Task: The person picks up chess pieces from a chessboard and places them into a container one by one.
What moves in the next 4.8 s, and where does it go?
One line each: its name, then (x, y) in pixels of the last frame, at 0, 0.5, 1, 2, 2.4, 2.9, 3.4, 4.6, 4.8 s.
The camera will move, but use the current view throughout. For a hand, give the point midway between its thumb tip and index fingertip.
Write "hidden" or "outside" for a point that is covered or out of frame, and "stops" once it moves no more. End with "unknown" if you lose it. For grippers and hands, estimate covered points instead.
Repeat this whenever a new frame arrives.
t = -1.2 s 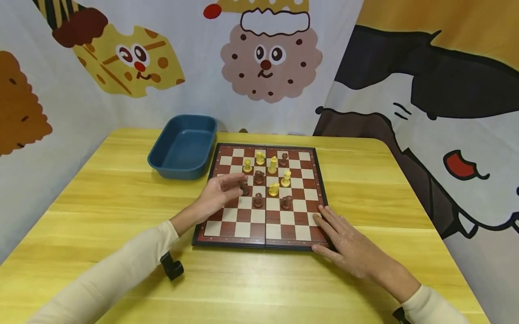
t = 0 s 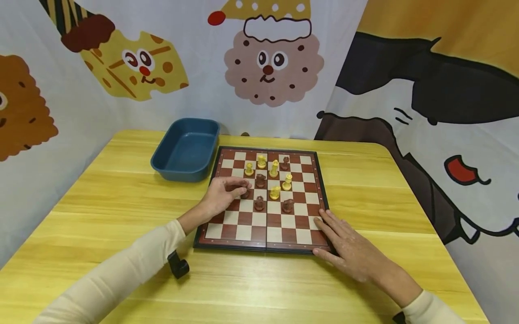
tall dark brown chess piece: (246, 191) (236, 185) (225, 174) (196, 151) (185, 148) (187, 136) stops
left hand: (250, 187) (240, 181) (227, 169) (198, 143) (185, 136) (189, 138) (204, 145) (246, 154) (252, 157)

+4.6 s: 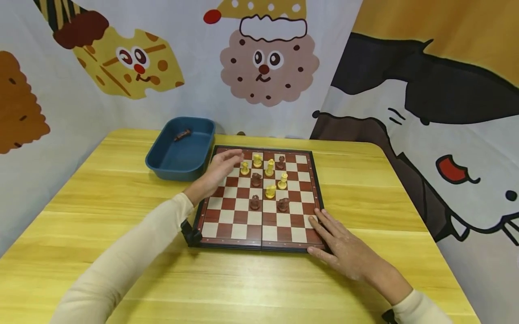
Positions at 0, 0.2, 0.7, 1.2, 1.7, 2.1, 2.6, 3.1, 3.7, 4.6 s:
small yellow chess rook: (245, 168) (245, 168) (245, 167) (245, 168) (247, 163) (238, 158) (214, 151) (184, 139) (189, 164) (189, 164)
left hand: (242, 153) (248, 156) (247, 167) (246, 166) (249, 160) (241, 155) (217, 148) (185, 136) (187, 134) (219, 148)

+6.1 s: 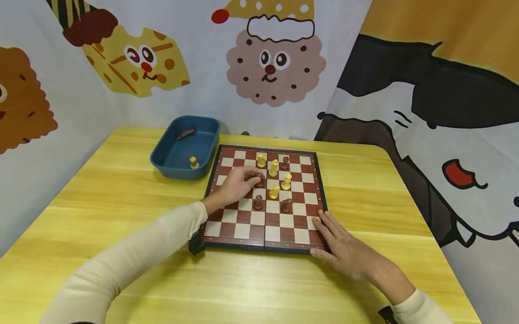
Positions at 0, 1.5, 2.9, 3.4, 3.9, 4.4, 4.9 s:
dark brown chess knight: (260, 180) (246, 167) (193, 149) stops
left hand: (264, 178) (248, 162) (194, 144) (190, 138) (205, 144) (227, 166) (243, 182)

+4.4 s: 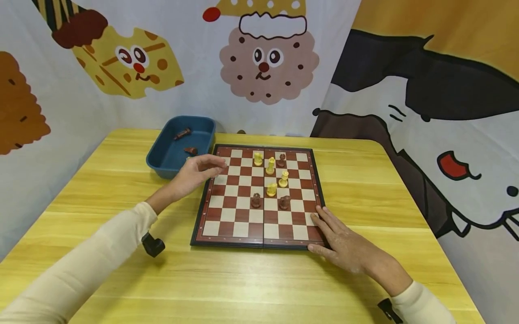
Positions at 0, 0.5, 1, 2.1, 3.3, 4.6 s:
small dark brown chess piece: (256, 201) (256, 201) (256, 201) (248, 189) (185, 166) (185, 166)
left hand: (223, 165) (240, 181) (256, 196) (252, 183) (193, 136) (243, 141)

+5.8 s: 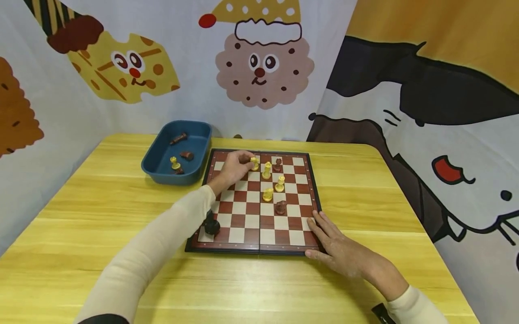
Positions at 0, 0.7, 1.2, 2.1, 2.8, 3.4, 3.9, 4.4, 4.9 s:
yellow chess knight: (255, 164) (254, 161) (238, 150) (174, 159) stops
left hand: (257, 161) (255, 156) (240, 145) (182, 136) (199, 138) (215, 138) (234, 141) (258, 155) (271, 164)

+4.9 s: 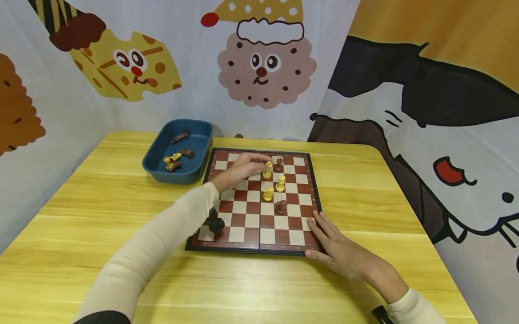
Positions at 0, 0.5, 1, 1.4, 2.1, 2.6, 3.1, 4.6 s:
tall yellow chess piece: (268, 170) (268, 170) (268, 170) (268, 167) (249, 157) (228, 150) (207, 145) (195, 167)
left hand: (272, 164) (277, 168) (276, 166) (276, 165) (255, 155) (233, 148) (212, 140) (207, 137)

